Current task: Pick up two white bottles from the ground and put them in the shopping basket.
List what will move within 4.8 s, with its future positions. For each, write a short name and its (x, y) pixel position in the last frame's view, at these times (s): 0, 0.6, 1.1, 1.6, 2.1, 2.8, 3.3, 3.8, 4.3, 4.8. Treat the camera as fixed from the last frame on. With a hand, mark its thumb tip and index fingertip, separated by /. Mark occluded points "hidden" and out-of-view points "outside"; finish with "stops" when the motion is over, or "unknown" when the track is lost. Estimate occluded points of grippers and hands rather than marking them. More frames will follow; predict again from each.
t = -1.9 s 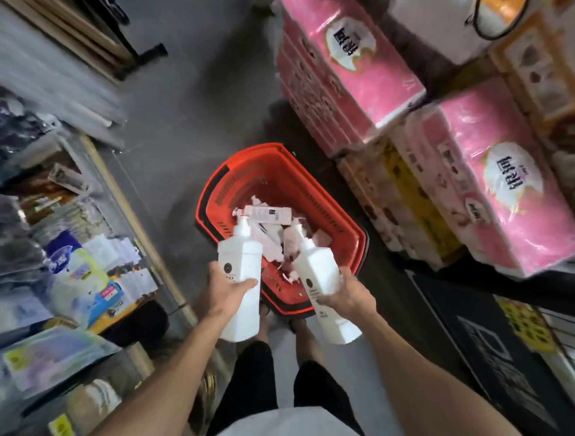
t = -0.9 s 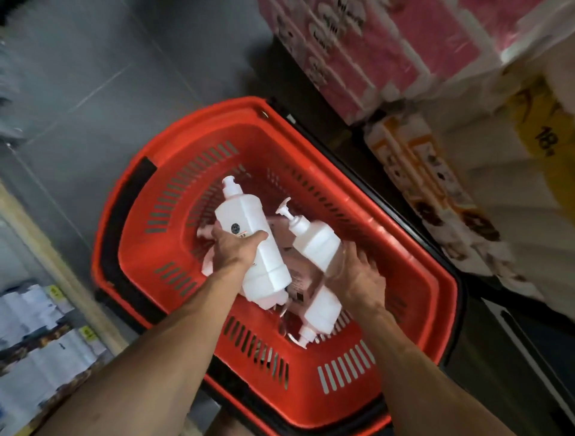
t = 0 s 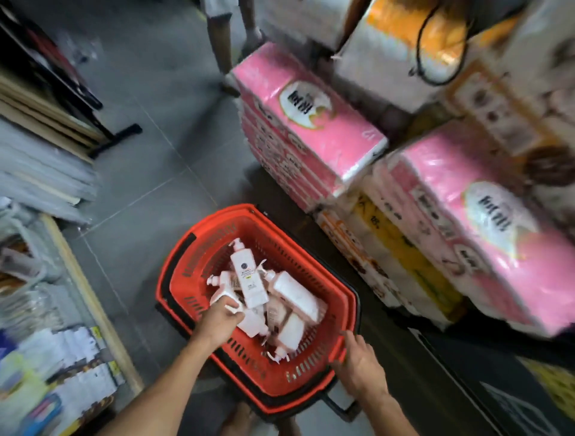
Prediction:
left hand: (243, 315)/(239, 310) (237, 349)/(243, 313) (309, 359)/(342, 314) outside unknown
right hand: (329, 351)/(337, 333) outside/(397, 397) outside outside unknown

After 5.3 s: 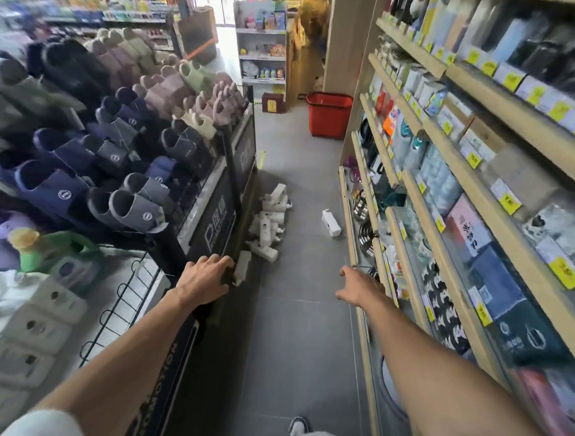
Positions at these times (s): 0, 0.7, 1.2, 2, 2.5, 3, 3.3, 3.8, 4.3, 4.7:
white pump bottle: (242, 267) (242, 267) (242, 267) (242, 267) (242, 267) (242, 267) (242, 267) (241, 264) (243, 223) (236, 189)
white pump bottle: (265, 231) (265, 231) (265, 231) (265, 231) (265, 231) (265, 231) (265, 231) (265, 231) (264, 206) (263, 174)
left hand: (228, 286)/(232, 263) (230, 218)/(233, 202) (235, 192)/(236, 179) (237, 176)/(236, 169) (241, 189)/(239, 185) (247, 232)/(241, 232) (250, 252)/(240, 252) (248, 267)/(235, 262) (250, 224)/(237, 222) (244, 187)/(229, 189)
right hand: (339, 294)/(340, 273) (312, 220)/(314, 211) (299, 189)/(301, 183) (282, 164)/(283, 162) (272, 178)/(274, 176) (269, 215)/(273, 212) (264, 229)/(271, 225) (255, 230)/(268, 226) (257, 207)/(268, 200) (260, 176)/(261, 167)

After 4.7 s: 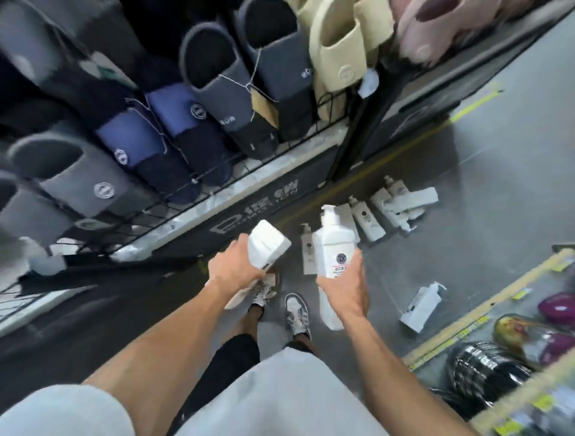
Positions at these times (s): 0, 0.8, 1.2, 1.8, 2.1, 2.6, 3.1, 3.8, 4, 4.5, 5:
white pump bottle: (255, 261) outside outside outside outside outside outside outside outside outside outside
white pump bottle: (336, 270) (198, 317) (87, 393) outside outside outside outside outside outside outside outside
left hand: (266, 274)/(247, 247) outside outside outside outside outside outside outside outside outside outside
right hand: (319, 279)/(352, 251) (200, 346)/(176, 291) (96, 418)/(55, 374) outside outside outside outside outside outside outside outside

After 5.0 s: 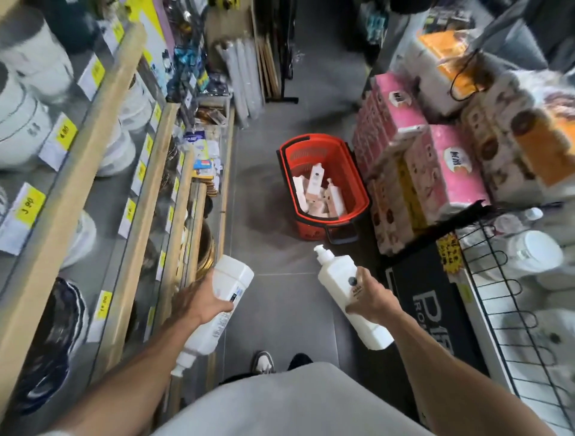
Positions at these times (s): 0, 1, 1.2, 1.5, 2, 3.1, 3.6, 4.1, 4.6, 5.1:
white pump bottle: (217, 308) (247, 191) (252, 174) (261, 149) (263, 162) (301, 176) (306, 181) (306, 181) (306, 181) hidden
white pump bottle: (354, 299) (345, 215) (345, 206) (342, 188) (319, 196) (317, 205) stops
left hand: (235, 307)/(216, 273) (265, 178)/(253, 158) (268, 160)/(261, 145) (276, 135)/(271, 121) (282, 145)/(278, 139) (313, 168)/(305, 165) (315, 160)/(316, 158) (341, 138)/(345, 135) (358, 116)/(370, 115) (389, 166)/(410, 174)
right hand: (344, 312)/(355, 281) (340, 206)/(350, 192) (338, 193)/(350, 182) (332, 171)/(349, 164) (315, 173)/(332, 175) (314, 192)/(330, 194) (326, 175)/(334, 179) (347, 133)/(354, 136) (385, 135)/(396, 140) (383, 225)/(400, 234)

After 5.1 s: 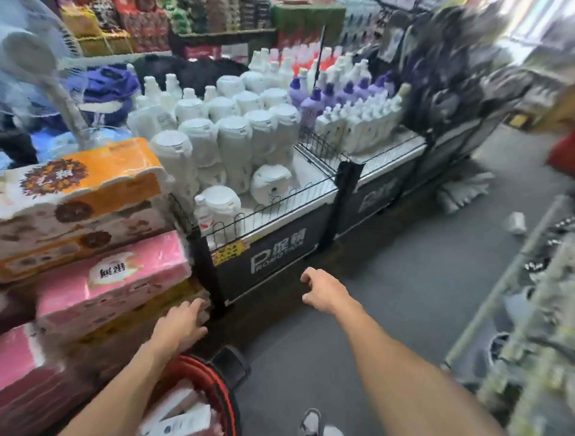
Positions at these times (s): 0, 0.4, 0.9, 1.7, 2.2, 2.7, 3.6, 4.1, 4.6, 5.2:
left hand: (207, 326)/(205, 299) (329, 285)/(332, 265) (377, 235)/(385, 225) (419, 182)/(431, 164) (451, 173)/(463, 156) (478, 159)/(488, 149) (504, 143)/(513, 135) (509, 139)/(516, 132) (519, 129)/(526, 121) (528, 128)/(531, 122)
right hand: (306, 297)/(301, 281) (415, 299)/(417, 286) (473, 273)/(480, 264) (498, 235)/(506, 230) (529, 221)/(535, 218) (539, 193)/(541, 191) (560, 171)/(561, 171) (565, 166)/(565, 166) (569, 149)/(573, 148) outside

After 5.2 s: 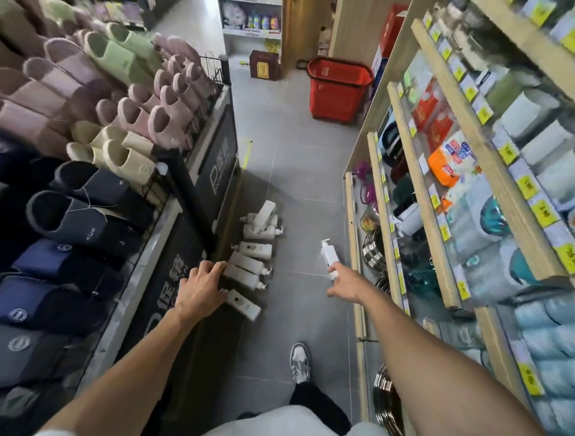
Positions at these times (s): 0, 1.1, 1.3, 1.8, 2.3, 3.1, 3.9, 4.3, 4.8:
white pump bottle: (243, 305) (243, 305) (243, 305) (243, 305) (237, 304) (197, 272) (205, 397) outside outside
white pump bottle: (243, 277) (243, 277) (243, 277) (243, 277) (236, 275) (240, 237) (187, 287) (153, 395) outside
left hand: (228, 295)/(226, 263) (214, 255)/(206, 238) (224, 270)/(215, 258) (245, 291)/(229, 300) (241, 295)/(224, 308) (216, 274)/(186, 273) (213, 382)/(184, 421) outside outside
right hand: (326, 294)/(328, 271) (255, 250)/(256, 240) (249, 254)/(250, 244) (247, 281)/(247, 268) (236, 284)/(240, 270) (247, 247)/(244, 227) (202, 289)/(174, 284) (169, 390)/(134, 400) outside

